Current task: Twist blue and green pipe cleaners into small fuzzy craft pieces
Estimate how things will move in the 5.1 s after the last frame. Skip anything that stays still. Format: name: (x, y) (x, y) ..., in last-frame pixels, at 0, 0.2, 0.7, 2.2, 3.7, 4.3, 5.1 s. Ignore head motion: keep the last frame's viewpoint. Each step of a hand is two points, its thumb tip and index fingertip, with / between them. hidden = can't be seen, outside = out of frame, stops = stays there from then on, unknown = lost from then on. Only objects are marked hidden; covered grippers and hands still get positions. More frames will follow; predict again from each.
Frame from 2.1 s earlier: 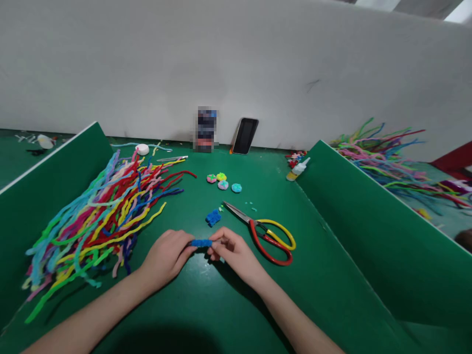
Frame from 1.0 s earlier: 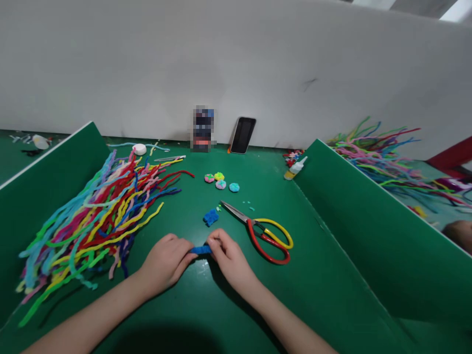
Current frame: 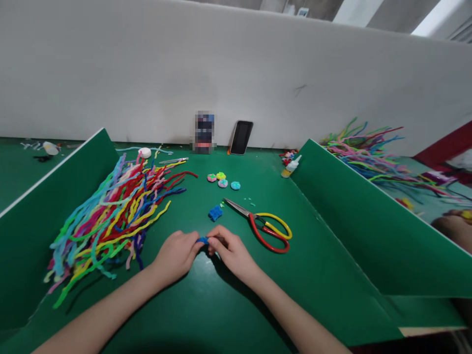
blue pipe cleaner coil: (203, 240) (201, 238) (202, 238) (207, 243) (215, 241) (206, 246) (207, 245)
thin metal rod: hidden hidden hidden (215, 241) (203, 247) (193, 251) (190, 250)
left hand: (202, 240)/(196, 247) (203, 240)/(200, 242) (203, 239)/(199, 241) (203, 246)/(206, 248) (203, 243)/(197, 252) (192, 249)/(178, 258) (186, 249)/(171, 259)
right hand: (208, 238)/(208, 242) (207, 237)/(207, 241) (208, 237)/(208, 241) (208, 245)/(211, 243) (207, 246)/(206, 244) (200, 253)/(198, 248) (201, 251)/(200, 247)

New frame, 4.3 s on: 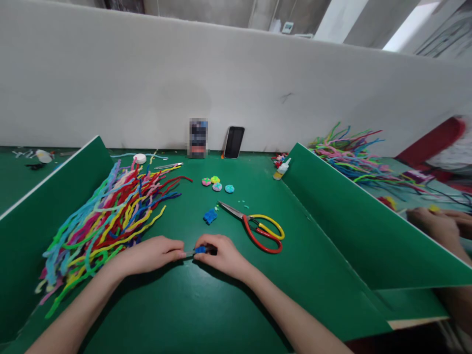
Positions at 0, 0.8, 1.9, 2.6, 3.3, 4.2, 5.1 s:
blue pipe cleaner coil: (201, 250) (201, 248) (221, 236) (216, 233) (216, 232) (218, 227) (218, 227)
thin metal rod: (188, 255) (185, 253) (167, 244) (179, 232) (195, 240) stops
green pipe cleaner: (76, 281) (76, 281) (76, 281) (76, 281) (76, 281) (159, 247) (200, 223)
left hand: (187, 253)/(173, 262) (181, 253)/(167, 263) (162, 243)/(148, 255) (178, 243)/(166, 243) (108, 259)/(111, 245) (157, 251)/(161, 252) (142, 241)/(142, 247)
right hand: (195, 257)/(194, 253) (197, 255)/(195, 251) (210, 240)/(211, 241) (211, 235)/(209, 232) (212, 234)/(208, 231) (194, 254)/(182, 240) (223, 215)/(228, 224)

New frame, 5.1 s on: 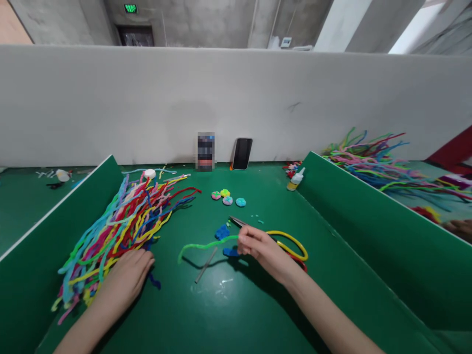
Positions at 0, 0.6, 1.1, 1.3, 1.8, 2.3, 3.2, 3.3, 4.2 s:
blue pipe cleaner coil: (231, 252) (231, 252) (231, 252) (231, 252) (231, 252) (231, 252) (231, 252) (231, 252) (206, 277)
green pipe cleaner: (213, 244) (287, 253) (275, 318) (215, 279) (216, 275) (238, 256) (218, 281) (231, 253) (221, 272)
left hand: (152, 261)/(152, 267) (162, 270)/(164, 266) (219, 294)/(220, 300) (219, 284)/(217, 288) (196, 269)/(204, 270) (179, 255)/(190, 255) (205, 282)/(217, 284) (199, 274)/(211, 270) (205, 279)/(207, 271)
right hand: (237, 234)/(244, 243) (300, 207)/(306, 218) (217, 278)/(219, 279) (217, 276)/(218, 276) (226, 275)/(227, 284) (252, 256)/(258, 263) (228, 276)/(222, 291) (235, 252)/(228, 264) (212, 275)/(214, 287)

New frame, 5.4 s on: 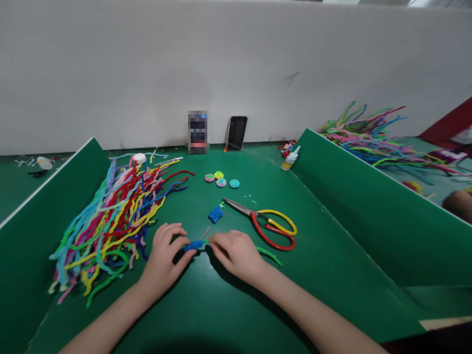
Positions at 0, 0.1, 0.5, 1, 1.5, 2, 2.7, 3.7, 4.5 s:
blue pipe cleaner coil: (194, 246) (194, 247) (190, 242) (195, 248) (194, 246) (196, 249) (195, 246) (215, 245) hidden
green pipe cleaner: (263, 251) (262, 252) (210, 240) (208, 246) (210, 246) (209, 248) (214, 246) (201, 250) (207, 251)
right hand: (212, 244)/(209, 248) (210, 248)/(206, 250) (217, 241)/(215, 244) (214, 244)/(211, 250) (217, 244)/(215, 249) (215, 248)/(211, 254) (221, 244)/(221, 250) (214, 248)/(209, 246) (216, 249)/(217, 261)

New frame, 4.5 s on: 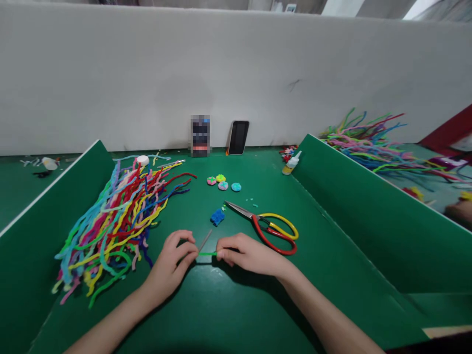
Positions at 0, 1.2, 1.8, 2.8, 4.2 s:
green pipe cleaner: (209, 254) (226, 218) (221, 223) (211, 247) (211, 226)
blue pipe cleaner coil: (216, 215) (216, 215) (216, 215) (200, 238) (185, 243)
left hand: (193, 250)/(197, 255) (194, 252)/(197, 257) (196, 254)/(197, 260) (201, 255)/(203, 257) (187, 244)/(190, 241)
right hand: (219, 252)/(219, 264) (226, 225)/(224, 214) (224, 228)/(219, 222) (207, 249)/(203, 244) (217, 227)/(216, 230)

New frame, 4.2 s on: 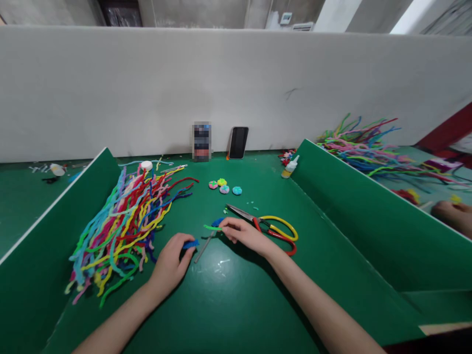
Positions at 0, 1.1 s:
blue pipe cleaner coil: (191, 244) (186, 235)
left hand: (192, 245)/(195, 242) (192, 237)/(193, 232)

